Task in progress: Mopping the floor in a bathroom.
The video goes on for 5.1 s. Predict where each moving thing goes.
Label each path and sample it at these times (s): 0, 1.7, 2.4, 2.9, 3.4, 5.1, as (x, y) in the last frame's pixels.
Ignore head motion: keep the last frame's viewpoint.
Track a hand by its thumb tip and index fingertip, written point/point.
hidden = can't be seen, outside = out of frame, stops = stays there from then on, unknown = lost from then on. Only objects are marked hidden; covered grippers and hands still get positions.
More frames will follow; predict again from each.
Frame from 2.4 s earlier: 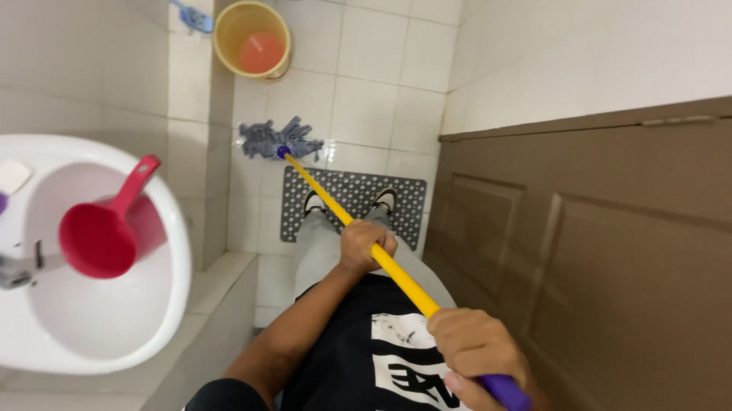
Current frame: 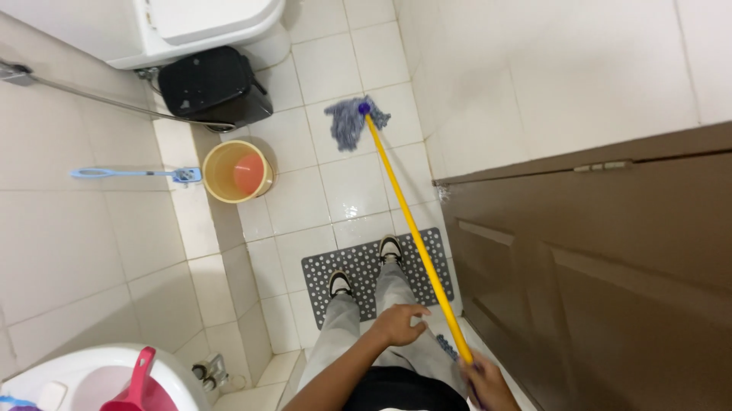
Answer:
string mop with yellow handle: (403, 208) (364, 143) (378, 199) (385, 186) (393, 170) (414, 219)
left hand: (424, 328)/(428, 317) (372, 270)/(377, 268) (354, 299)/(357, 294) (377, 338)/(378, 335) (425, 274)/(440, 268) (437, 329)/(448, 318)
right hand: (462, 358)/(461, 352) (416, 261)/(420, 271) (419, 313)/(419, 316) unknown

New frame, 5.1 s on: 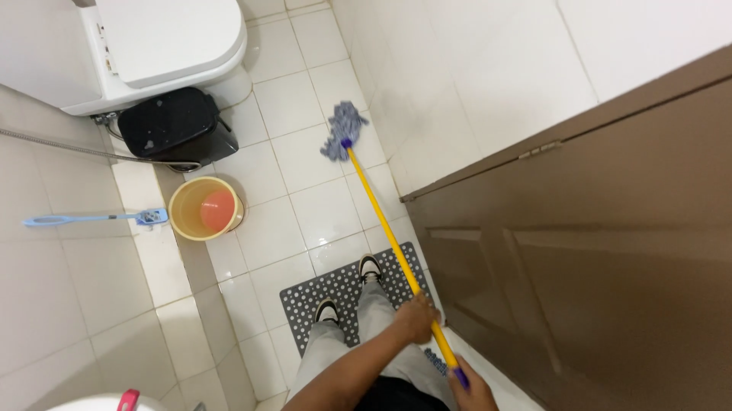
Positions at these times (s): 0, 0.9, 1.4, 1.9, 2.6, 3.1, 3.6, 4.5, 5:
string mop with yellow handle: (389, 233) (400, 307) (387, 311) (365, 157) hidden hidden (380, 173) (392, 245) (399, 291)
left hand: (426, 334)/(435, 321) (433, 409)/(445, 395) (414, 402)/(427, 386) (391, 282)/(404, 263) (412, 338)/(415, 332) (407, 357)/(412, 355) (401, 281)/(406, 278) (402, 322)/(405, 318) (424, 363)/(420, 362)
right hand: (445, 382)/(446, 368) outside unknown

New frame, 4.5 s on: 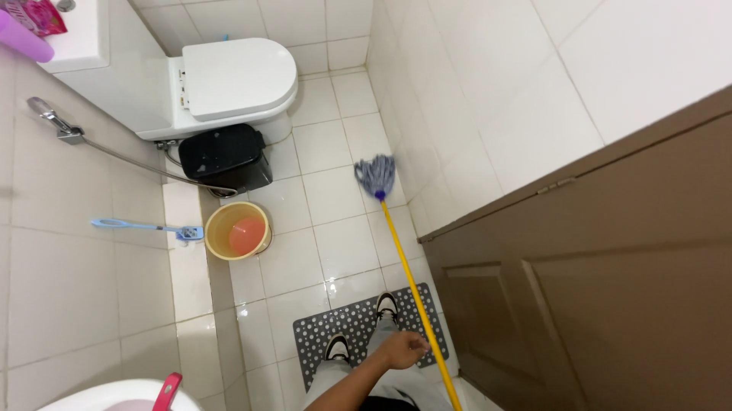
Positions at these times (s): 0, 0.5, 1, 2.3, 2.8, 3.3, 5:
string mop with yellow handle: (417, 277) (420, 323) (414, 209) (393, 269) (415, 298) (408, 164) hidden
left hand: (423, 351)/(425, 348) (440, 398)/(435, 398) (449, 266)/(436, 263) (438, 377)/(443, 378) (472, 391)/(471, 384) (469, 235)/(464, 227) (426, 357)/(424, 359)

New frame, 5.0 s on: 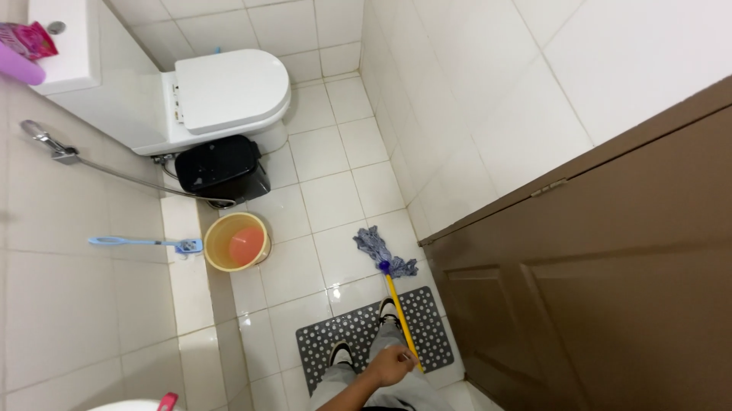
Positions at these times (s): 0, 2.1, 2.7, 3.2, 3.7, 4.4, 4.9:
string mop with yellow handle: hidden (409, 209) (397, 249) (409, 256) (420, 262) (398, 202) (428, 365)
left hand: (415, 365)/(415, 367) (414, 304)/(419, 311) (430, 350)/(425, 343) (424, 407)/(423, 410) (439, 363)/(452, 352) (436, 310)/(442, 305) outside

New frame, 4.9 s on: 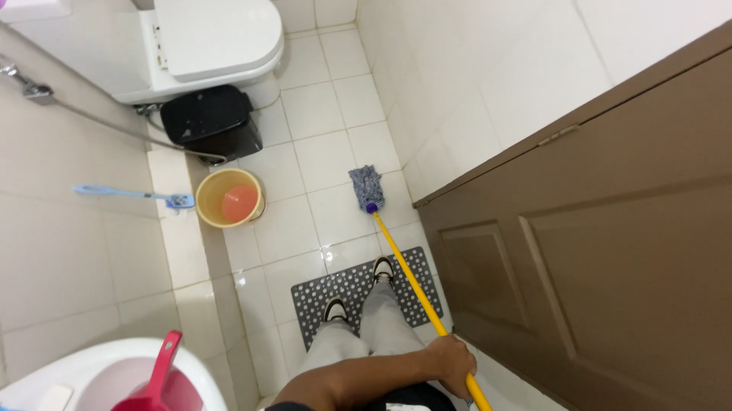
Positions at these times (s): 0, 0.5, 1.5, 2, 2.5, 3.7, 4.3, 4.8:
string mop with yellow handle: (414, 285) (402, 223) (326, 262) (242, 379) outside (345, 385) (448, 365) (483, 359)
left hand: (466, 392)/(462, 374) (446, 299)/(447, 290) (389, 255)/(371, 268) (318, 339)/(311, 361) (333, 352)/(326, 375) (408, 384)/(390, 390) (484, 380)/(465, 384) (522, 380)/(503, 382)

